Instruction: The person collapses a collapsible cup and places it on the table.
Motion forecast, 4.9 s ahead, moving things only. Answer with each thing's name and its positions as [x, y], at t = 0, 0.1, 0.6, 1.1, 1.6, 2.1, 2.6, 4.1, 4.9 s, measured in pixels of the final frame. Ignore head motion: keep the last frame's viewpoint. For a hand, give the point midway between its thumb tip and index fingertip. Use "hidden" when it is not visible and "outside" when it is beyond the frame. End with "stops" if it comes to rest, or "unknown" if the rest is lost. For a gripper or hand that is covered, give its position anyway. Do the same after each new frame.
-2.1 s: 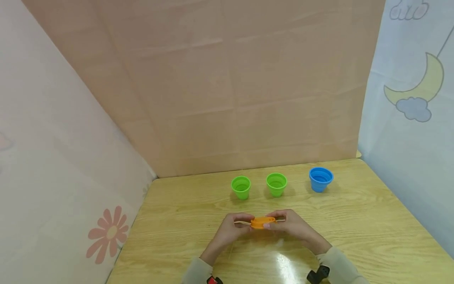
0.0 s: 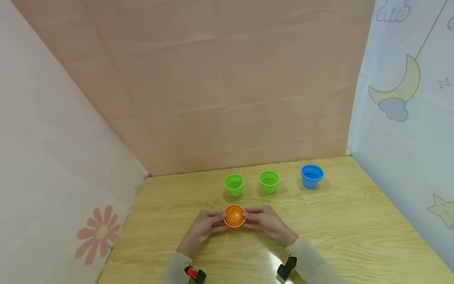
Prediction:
orange collapsible cup: [235, 216] [231, 215] [211, 207] [198, 202] [195, 197] stops
left hand: [230, 218] [226, 216] [206, 208] [194, 203] [190, 198] [190, 197] [191, 197] [212, 189] [231, 186]
right hand: [246, 216] [242, 214] [221, 206] [208, 201] [204, 197] [205, 195] [206, 196] [226, 178] [243, 185]

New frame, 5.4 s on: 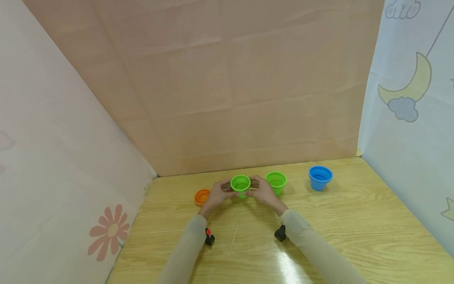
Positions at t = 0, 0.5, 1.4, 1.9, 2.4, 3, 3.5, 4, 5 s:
green collapsible cup: [240, 186] [242, 192] [258, 209] [255, 212] [256, 221] stops
left hand: [241, 188] [243, 195] [257, 212] [257, 213] [257, 217] [255, 215] [256, 215] [256, 218] [254, 221]
right hand: [249, 187] [251, 194] [268, 211] [267, 212] [267, 212] [270, 215] [269, 219] stops

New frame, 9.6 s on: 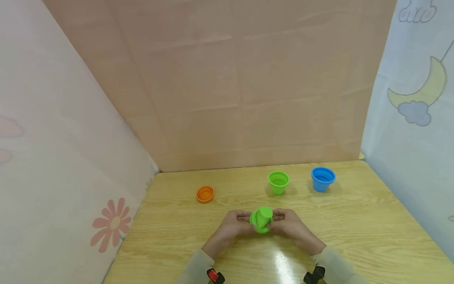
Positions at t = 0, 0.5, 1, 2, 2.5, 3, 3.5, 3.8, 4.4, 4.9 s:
right hand: [271, 223] [267, 224] [269, 225] [271, 224] [268, 222] [270, 218] [267, 215] [266, 214] [267, 220] [268, 225]

